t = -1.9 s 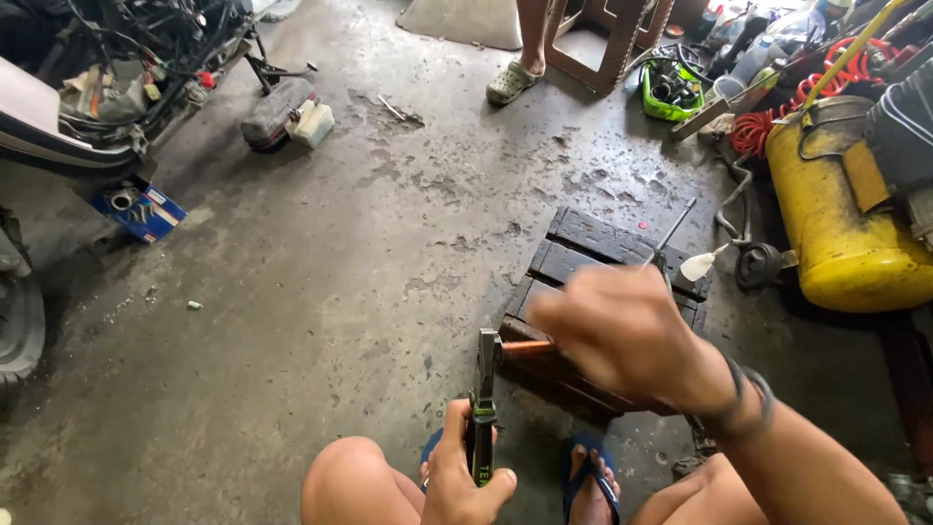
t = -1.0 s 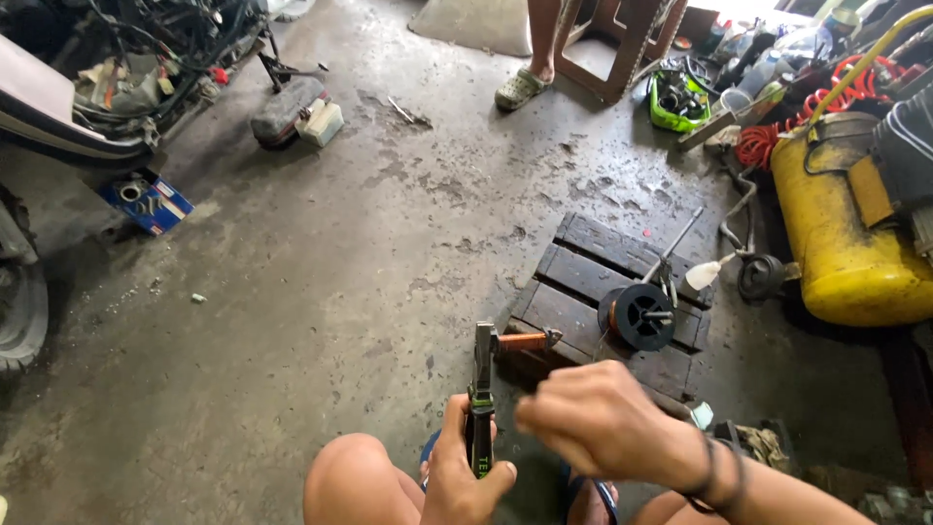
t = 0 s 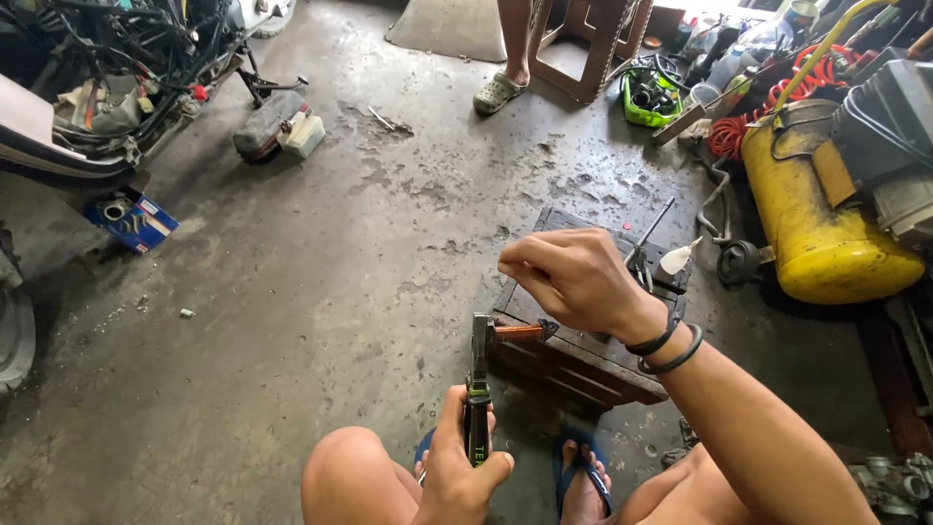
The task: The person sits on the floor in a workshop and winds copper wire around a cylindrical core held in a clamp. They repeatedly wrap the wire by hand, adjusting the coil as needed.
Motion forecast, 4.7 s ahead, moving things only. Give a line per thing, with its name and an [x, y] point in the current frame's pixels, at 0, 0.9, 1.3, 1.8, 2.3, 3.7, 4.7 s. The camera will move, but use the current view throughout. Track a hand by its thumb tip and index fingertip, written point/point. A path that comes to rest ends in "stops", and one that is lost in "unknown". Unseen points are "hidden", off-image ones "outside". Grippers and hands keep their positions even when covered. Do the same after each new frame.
right hand: [504, 267]/[506, 266] [544, 410]/[532, 398] [512, 298]/[509, 301] [500, 279]/[499, 276] [532, 291]/[522, 306] [505, 333]/[497, 338] [504, 290]/[505, 286]

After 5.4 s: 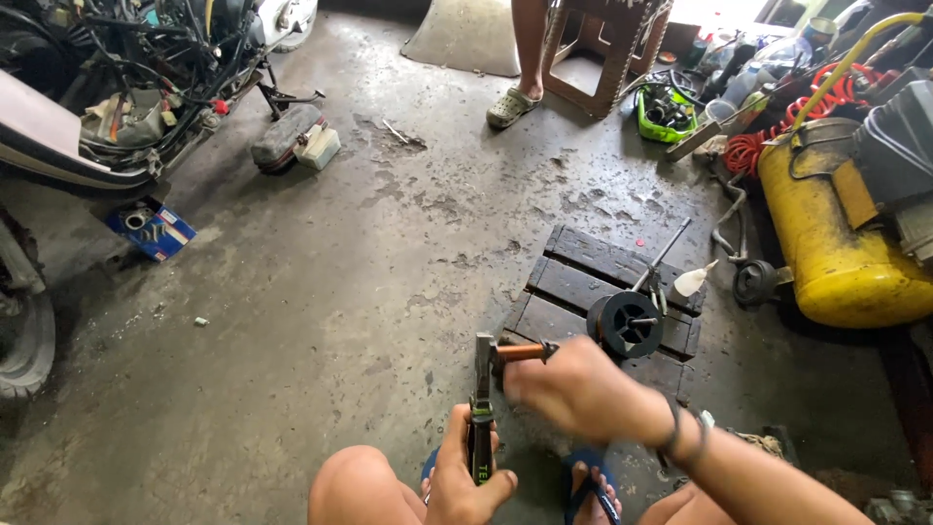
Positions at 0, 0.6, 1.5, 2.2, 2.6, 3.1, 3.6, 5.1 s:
black and green locking pliers: [481, 407] [467, 404] [492, 409] [507, 411] [539, 293] [513, 287] [504, 294] [539, 306]
copper-wound cylindrical core: [523, 351] [505, 345] [537, 354] [555, 359] [580, 238] [536, 239] [526, 246] [570, 263]
left hand: [514, 471]/[492, 429] [497, 464]/[478, 425] [520, 467]/[498, 428] [525, 439]/[511, 427] [578, 332]/[553, 327] [550, 319]/[536, 306] [539, 330]/[518, 318] [552, 337]/[547, 324]
right hand: [513, 389]/[512, 395] [502, 427]/[519, 430] [517, 292]/[517, 291] [545, 326]/[542, 336] [581, 298]/[575, 304] [549, 329]/[552, 339] [537, 356]/[547, 353] [544, 311]/[545, 316]

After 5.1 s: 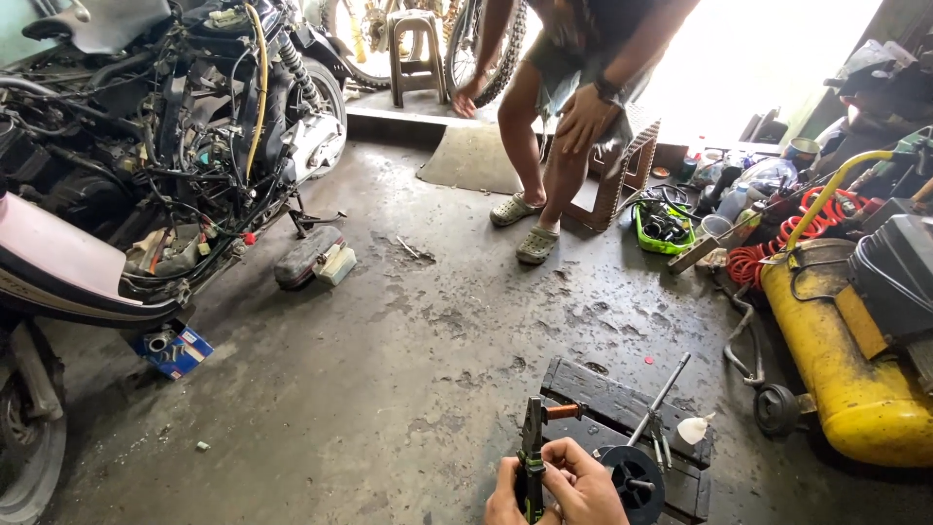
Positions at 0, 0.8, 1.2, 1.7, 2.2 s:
black and green locking pliers: [532, 459] [518, 454] [515, 455] [499, 452] [500, 450]
copper-wound cylindrical core: [563, 411] [548, 408] [546, 405] [525, 402] [525, 396]
left hand: [546, 496]/[540, 481] [537, 490]/[533, 479] [530, 477]/[525, 481] [523, 478]/[512, 476] [526, 498]/[511, 474]
right hand: [540, 460]/[541, 464] [537, 460]/[539, 467] [530, 462]/[535, 466] [525, 460]/[521, 462] [521, 467]/[520, 469]

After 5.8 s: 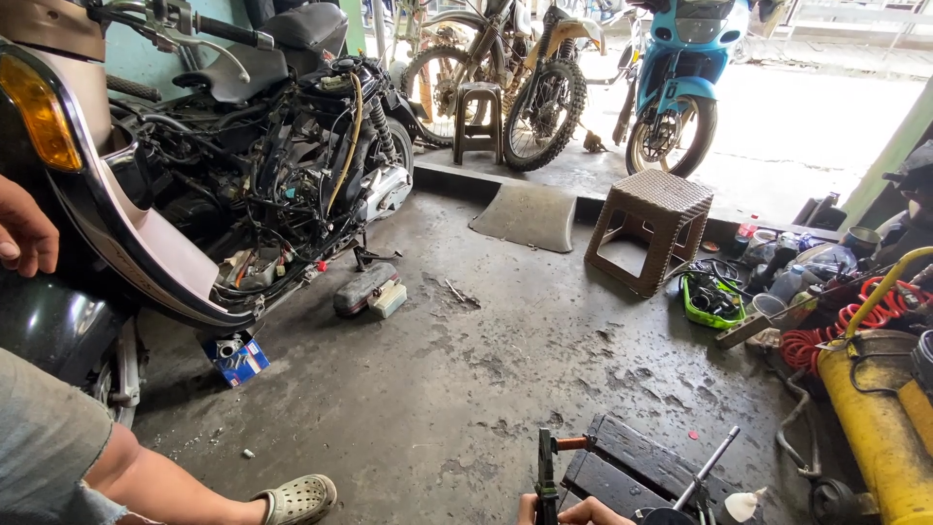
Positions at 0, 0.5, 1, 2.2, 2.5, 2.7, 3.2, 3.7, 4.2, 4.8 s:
black and green locking pliers: hidden [545, 483] [537, 488] [538, 501] [547, 507] [554, 510] [558, 510] [536, 516] [547, 508] [522, 501]
copper-wound cylindrical core: hidden [570, 437] [562, 443] [565, 456] [577, 462] [586, 470] [589, 468] [565, 468] [581, 470] [556, 459]

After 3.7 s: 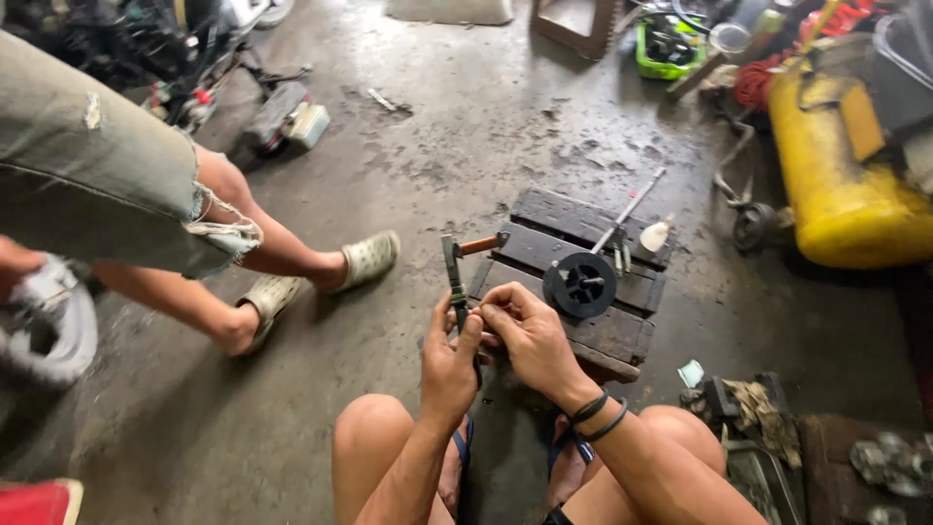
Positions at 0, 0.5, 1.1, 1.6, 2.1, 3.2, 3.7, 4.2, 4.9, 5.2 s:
black and green locking pliers: [456, 292] [468, 283] [443, 283] [444, 282] [452, 284] [447, 321] [442, 327] [452, 332] [457, 331] [460, 332]
copper-wound cylindrical core: [480, 245] [497, 244] [470, 239] [471, 241] [481, 241] [475, 284] [480, 286] [492, 295] stops
left hand: [473, 316]/[456, 293] [481, 302]/[485, 293] [465, 307]/[457, 292] [468, 292]/[460, 292] [473, 292]/[464, 283] [459, 342]/[459, 335] [457, 350]/[456, 339] [467, 358]/[467, 347] stops
right hand: [486, 308]/[480, 308] [490, 301]/[484, 298] [475, 304]/[471, 306] [493, 309]/[484, 315] [502, 297]/[494, 281] [453, 281]/[454, 283] [466, 311]/[465, 311] [466, 251]/[469, 249] [522, 294]/[477, 284] [475, 300]/[476, 306]

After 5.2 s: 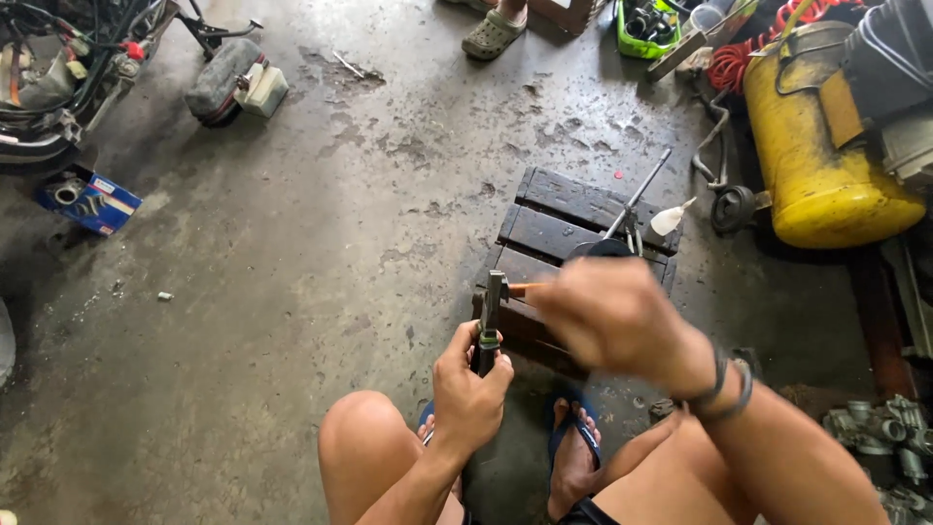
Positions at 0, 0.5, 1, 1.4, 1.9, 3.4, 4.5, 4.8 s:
right hand: [538, 300]/[537, 306] [523, 336]/[521, 343] [509, 347]/[511, 346] [517, 249]/[514, 251] [519, 236]/[521, 234] [506, 350]/[504, 346] [506, 314]/[504, 313] [529, 254]/[531, 268]

